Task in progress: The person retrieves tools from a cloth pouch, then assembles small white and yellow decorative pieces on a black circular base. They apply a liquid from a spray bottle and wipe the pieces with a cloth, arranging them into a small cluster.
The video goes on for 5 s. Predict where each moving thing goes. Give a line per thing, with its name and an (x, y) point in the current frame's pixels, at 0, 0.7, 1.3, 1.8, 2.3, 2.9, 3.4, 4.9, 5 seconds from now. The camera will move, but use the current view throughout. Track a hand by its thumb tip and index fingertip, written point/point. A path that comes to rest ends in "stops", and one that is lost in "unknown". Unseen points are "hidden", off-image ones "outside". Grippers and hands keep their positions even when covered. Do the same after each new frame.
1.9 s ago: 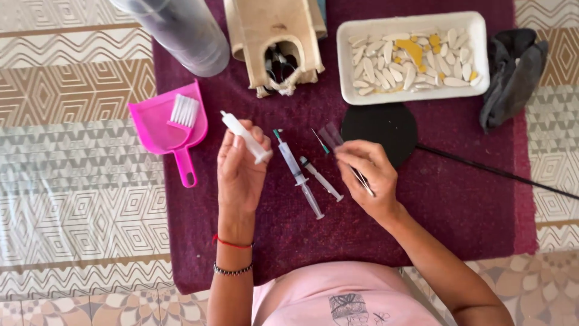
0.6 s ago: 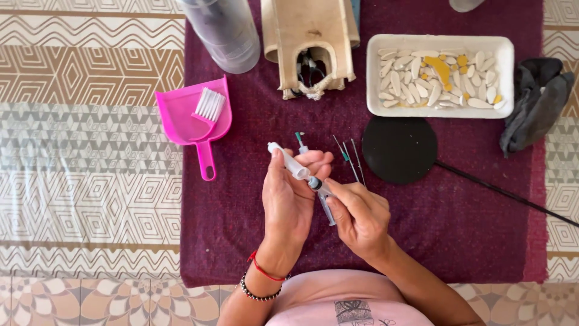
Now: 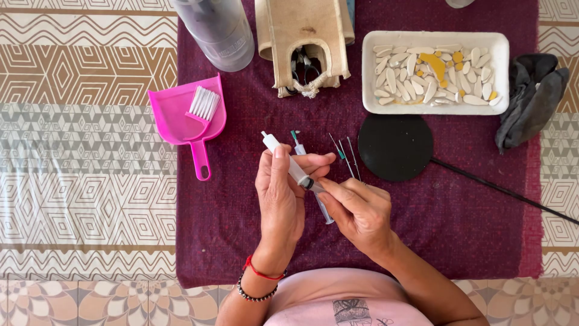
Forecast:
syringe with white glue: (287, 159) (284, 166) (287, 162) (288, 162) (297, 161) (303, 174) (315, 184) (338, 203) (338, 203)
syringe plunger with black tip: (314, 187) (314, 185) (313, 187) (312, 186) (317, 191) (340, 214) (350, 249) hidden hidden
left hand: (278, 149)/(288, 148) (280, 161)/(287, 153) (287, 156)/(291, 163) (293, 159)/(293, 162) (298, 164)/(306, 157) (300, 176)/(311, 173) (313, 192)/(333, 187) (338, 214)/(355, 203) (337, 215)/(354, 204)
right hand: (322, 189)/(320, 180) (325, 193)/(313, 183) (320, 199)/(321, 187) (323, 200)/(317, 189) (323, 204)/(323, 195) (330, 231)/(337, 184) (359, 307)/(320, 242) (401, 253)/(373, 244) (400, 252)/(373, 244)

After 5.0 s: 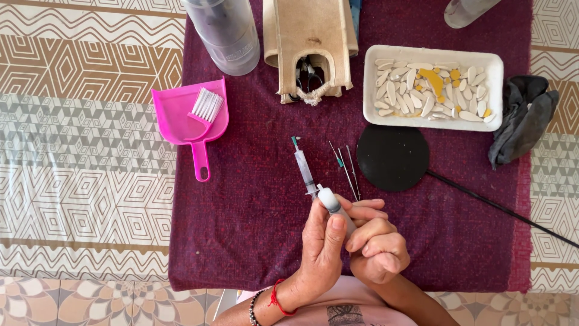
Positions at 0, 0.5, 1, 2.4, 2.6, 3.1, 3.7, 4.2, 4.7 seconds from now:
syringe with white glue: (337, 209) (337, 211) (337, 209) (313, 190) (317, 190) (430, 184) (464, 191) (450, 191) (449, 175)
syringe with green tip: (307, 174) (307, 174) (307, 174) (307, 174) (307, 174) (307, 174) (307, 174) (283, 145) (294, 139)
metal tweezers: (350, 173) (350, 173) (350, 173) (350, 173) (350, 173) (350, 173) (338, 162) (307, 143) (314, 140)
black disc on a long rod: (393, 157) (393, 157) (393, 157) (393, 157) (393, 157) (404, 155) (395, 172) (376, 181) (373, 205)
left hand: (336, 220)/(353, 210) (338, 222)/(351, 214) (339, 220)/(350, 208) (326, 196)/(317, 189) (334, 195)/(320, 185) (386, 215)/(396, 195) (354, 210)/(358, 190) (308, 186)/(312, 166) (331, 174)/(342, 160)
right hand: (395, 259)/(368, 251) (390, 256)/(369, 252) (381, 254)/(369, 243) (332, 214)/(325, 214) (338, 209)/(341, 224) (451, 190)/(448, 190) (441, 189)/(445, 188) (427, 195)/(431, 193) (438, 200)/(452, 201)

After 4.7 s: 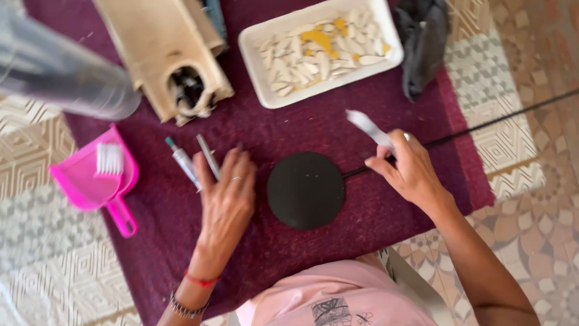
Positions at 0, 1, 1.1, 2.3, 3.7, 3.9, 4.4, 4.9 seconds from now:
syringe with white glue: (371, 129) (335, 147) stops
white foam tray of pieces: (320, 49) (309, 67) (310, 68) (311, 86) stops
round yellow piece: hidden hidden hidden (323, 109) (302, 185) stops
left hand: (246, 180)/(253, 162) (264, 116)/(272, 114) (266, 115)/(270, 111) (307, 242)/(321, 234) (299, 192)/(287, 169) (298, 192)/(286, 169) (243, 113)/(266, 77) (264, 104)/(276, 80)
right hand: (367, 159)/(381, 155) (390, 80)/(383, 82) (363, 62)/(360, 55) (330, 109)/(322, 112) (308, 189)/(317, 153) (309, 187)/(316, 153) (309, 105)/(299, 77) (306, 109)/(303, 72)

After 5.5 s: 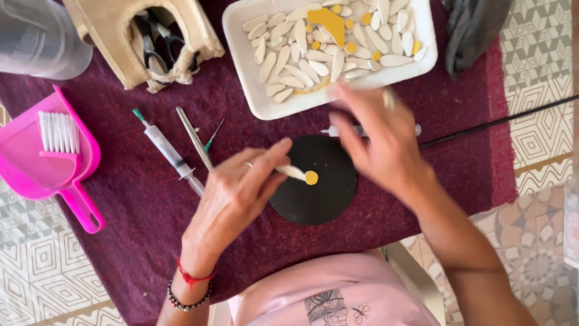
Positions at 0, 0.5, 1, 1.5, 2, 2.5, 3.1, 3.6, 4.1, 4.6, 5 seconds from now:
white petal piece: (291, 171) (286, 168) (284, 168) (285, 167) (263, 52) hidden hidden hidden hidden hidden hidden
white petal piece: hidden hidden hidden hidden hidden hidden hidden hidden (275, 182) (270, 213) (255, 201)
left hand: (286, 170)/(287, 138) (282, 167)/(287, 136) (271, 172)/(278, 135) (277, 168)/(280, 136) (257, 78)/(252, 45) (326, 84)/(312, 41) (282, 81)/(314, 48) (275, 152)/(280, 131) (270, 164)/(283, 148) (261, 176)/(285, 158) (258, 224)/(243, 180)
right hand: (331, 116)/(337, 87) (310, 182)/(328, 150) (309, 182)/(324, 151) (310, 181)/(322, 152) (313, 182)/(326, 154) (314, 182)/(325, 152) (314, 181)/(327, 151) (314, 183)/(325, 147) (310, 185)/(321, 151) stops

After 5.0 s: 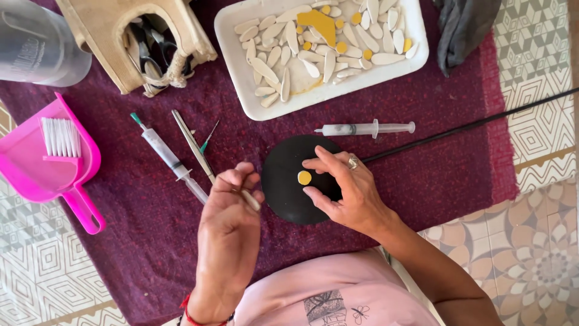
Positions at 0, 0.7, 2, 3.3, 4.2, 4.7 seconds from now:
white petal piece: (251, 200) (288, 174) (287, 177) (287, 175) (298, 191) (294, 182)
left hand: (254, 223)/(238, 180) (283, 180)/(288, 169) (284, 178)/(288, 166) (277, 181)/(282, 161) (278, 190)/(285, 183) (263, 179)/(271, 163)
right hand: (306, 184)/(318, 149) (307, 182)/(311, 149) (307, 181)/(311, 149) (307, 184)/(312, 147) (298, 195)/(296, 191) (294, 188)/(290, 186)

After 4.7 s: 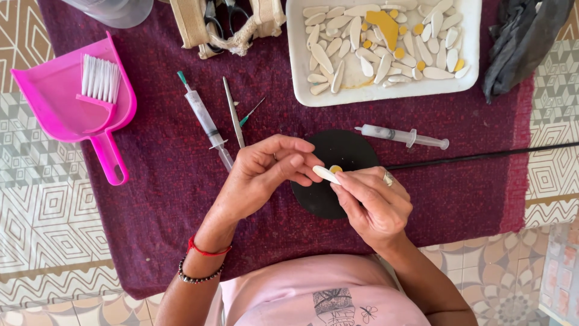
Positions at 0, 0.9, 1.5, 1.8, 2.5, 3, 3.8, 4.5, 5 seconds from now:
white petal piece: (327, 175) (318, 167) stops
white petal piece: (366, 66) (366, 66) (366, 66) (366, 66) (355, 114) (346, 157) (311, 177) (314, 178) (327, 180)
left hand: (305, 164)/(315, 150) (315, 161)/(321, 157) (315, 157)/(327, 148) (330, 91)/(341, 81) (346, 52)/(370, 51) (346, 162)/(342, 155) (296, 185)/(292, 150) (303, 183)/(304, 157) (317, 186)/(327, 173)
right hand: (337, 179)/(334, 175) (337, 177)/(352, 147) (338, 180)/(355, 149) (344, 179)/(361, 149) (352, 175)/(366, 152) (355, 180)/(368, 151) (346, 182)/(358, 150) (340, 180)/(359, 148) (340, 193)/(346, 179)

